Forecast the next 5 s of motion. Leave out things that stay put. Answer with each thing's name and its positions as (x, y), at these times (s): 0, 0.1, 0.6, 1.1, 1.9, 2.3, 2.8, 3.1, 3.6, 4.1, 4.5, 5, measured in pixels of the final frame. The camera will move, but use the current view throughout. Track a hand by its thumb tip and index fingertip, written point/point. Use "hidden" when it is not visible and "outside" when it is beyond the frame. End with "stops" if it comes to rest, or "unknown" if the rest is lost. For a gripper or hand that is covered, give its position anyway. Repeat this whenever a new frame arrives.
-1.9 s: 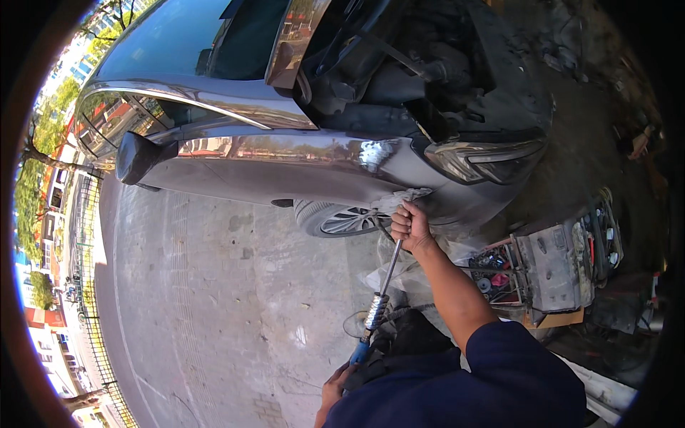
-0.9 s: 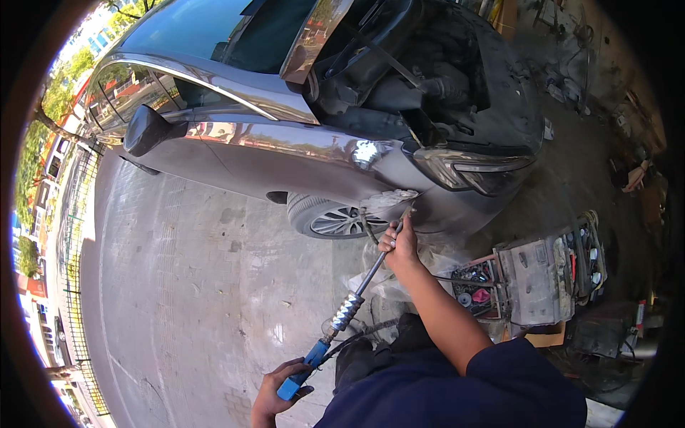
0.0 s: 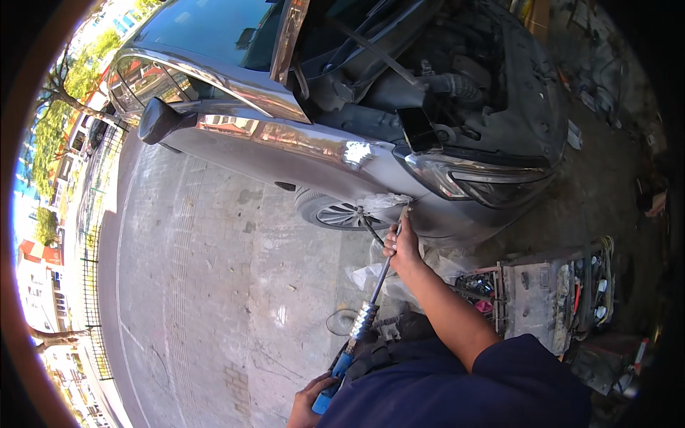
left hand: (345, 402)/(340, 379) (345, 402)/(341, 379) (340, 401)/(338, 377) (334, 399)/(333, 372) (329, 397)/(325, 370) (329, 398)/(325, 371) (333, 382)/(322, 358) (334, 383)/(324, 360) (340, 385)/(331, 364) (341, 386)/(331, 362) (338, 385)/(326, 363) (342, 389)/(331, 367)
right hand: (407, 212)/(394, 229) (406, 211)/(394, 230) (407, 211)/(393, 231) (405, 213)/(391, 229) (362, 278)/(361, 285) (375, 252)/(375, 260) (356, 285)/(353, 292) (402, 209)/(398, 215) (410, 200)/(403, 217) (399, 197)/(402, 208) (401, 200)/(402, 211) (390, 217)/(391, 218)

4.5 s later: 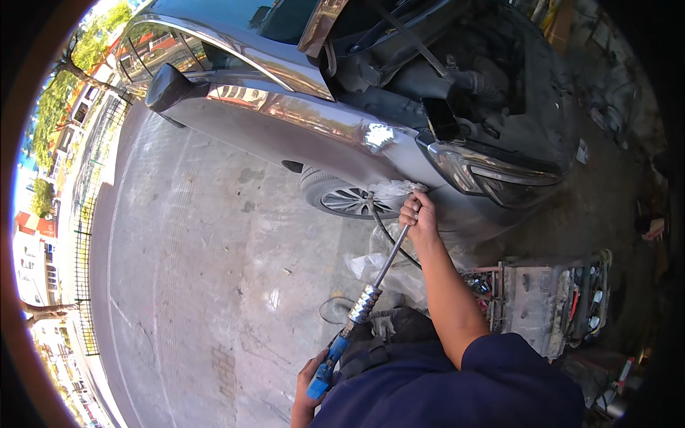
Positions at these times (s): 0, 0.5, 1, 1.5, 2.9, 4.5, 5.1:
left hand: (337, 374)/(326, 349) (341, 378)/(330, 354) (341, 374)/(331, 350) (341, 375)/(330, 349) (341, 377)/(336, 362) stops
right hand: (415, 189)/(415, 200) (402, 205)/(404, 205) (403, 200)/(403, 202) (403, 200)/(404, 202) (405, 199)/(406, 202) (383, 245)/(382, 254) (370, 277)/(368, 285)

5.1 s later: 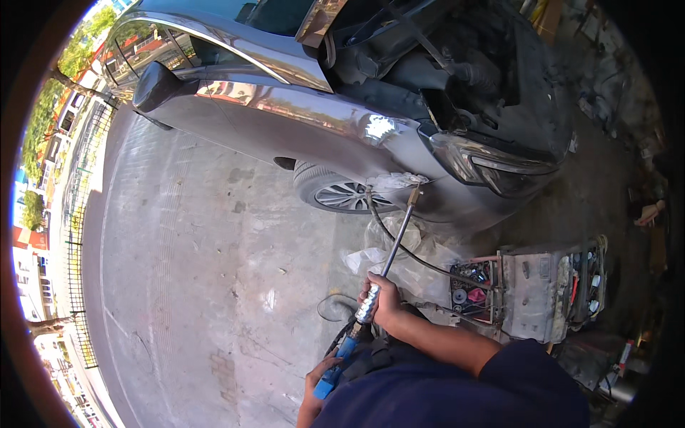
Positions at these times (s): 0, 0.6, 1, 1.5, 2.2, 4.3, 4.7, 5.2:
left hand: (342, 374)/(341, 359) (342, 372)/(343, 358) (345, 375)/(342, 359) (343, 374)/(340, 358) (340, 377)/(336, 359) (346, 373)/(341, 356) (360, 378)/(353, 364) (369, 376)/(363, 366)
right hand: (370, 273)/(368, 281) (407, 181)/(406, 190) (412, 182)/(415, 193) (402, 181)/(404, 192) (411, 192)/(414, 203) (396, 195)/(393, 197) stops

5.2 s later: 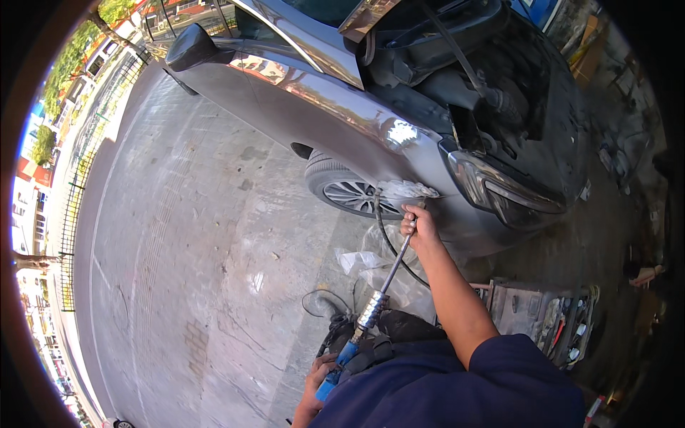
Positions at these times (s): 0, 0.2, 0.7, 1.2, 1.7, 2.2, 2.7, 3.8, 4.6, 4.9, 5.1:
slide-hammer dent puller with blue handle: (379, 294) (381, 294) (382, 294) (378, 295) (369, 324) (347, 279) (351, 260) (361, 242) (363, 241) (366, 230) (363, 223)
left hand: (341, 376)/(337, 364) (343, 378)/(340, 367) (345, 379)/(342, 363) (344, 377)/(341, 356) (328, 398)/(326, 381) (307, 376)/(298, 355) (306, 369)/(296, 344) (302, 371)/(296, 351) (301, 376)/(299, 357) (305, 393)/(293, 371) (287, 400)/(278, 383)
right hand: (407, 205)/(404, 206) (406, 205)/(404, 207) (406, 205)/(404, 208) (378, 262)/(378, 273) (355, 313)/(354, 324) (356, 254)/(333, 278) (373, 227)/(343, 250) (375, 218)/(344, 243) (377, 214)/(345, 240) (377, 204)/(343, 228) (380, 195)/(343, 219)

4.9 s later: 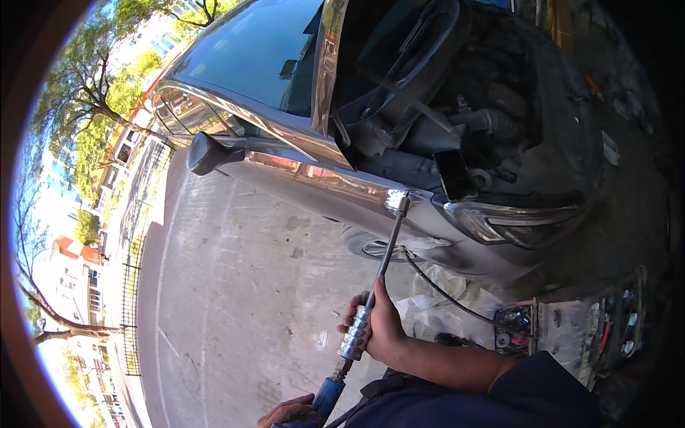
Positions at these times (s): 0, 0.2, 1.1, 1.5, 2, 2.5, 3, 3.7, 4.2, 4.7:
slide-hammer dent puller with blue handle: (368, 305) (359, 303) (353, 301) (352, 308) (353, 311) (355, 308) (349, 314) (368, 306) (371, 301) (359, 294)
left hand: outside/(317, 414) outside/(302, 421) outside/(285, 407) outside/(281, 404) outside/(278, 409) outside/(276, 409) outside outside/(304, 418) outside/(307, 416) outside/(275, 409)
right hand: (381, 276)/(355, 303) (378, 271)/(350, 298) (375, 268)/(345, 292) (384, 219)/(375, 235) (370, 238)/(367, 253) (377, 227)/(374, 240) (335, 296)/(332, 315) (358, 286)/(354, 307) (360, 283)/(356, 302) (351, 271)/(345, 292)

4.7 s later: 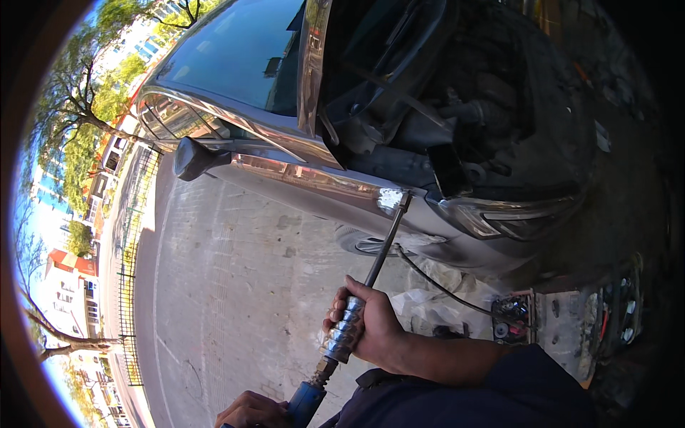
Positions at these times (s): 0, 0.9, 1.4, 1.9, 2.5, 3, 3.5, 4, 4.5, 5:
slide-hammer dent puller with blue handle: (358, 301) (353, 300) (352, 303) (351, 304) (353, 303) (357, 305) (363, 306) (358, 300) (355, 297) (349, 286)
left hand: outside/(281, 422) outside/(274, 416) outside/(270, 419) outside/(271, 416) outside/(272, 418) outside/(278, 424) outside/(285, 427) outside/(285, 424) outside/(276, 420) outside/(250, 411)
right hand: (347, 276)/(343, 297) (349, 265)/(347, 282) (344, 276)/(344, 293) (343, 277)/(343, 291) (364, 251)/(353, 264) (404, 188)/(404, 205) (392, 205)/(398, 214) (387, 199)/(393, 206) stops

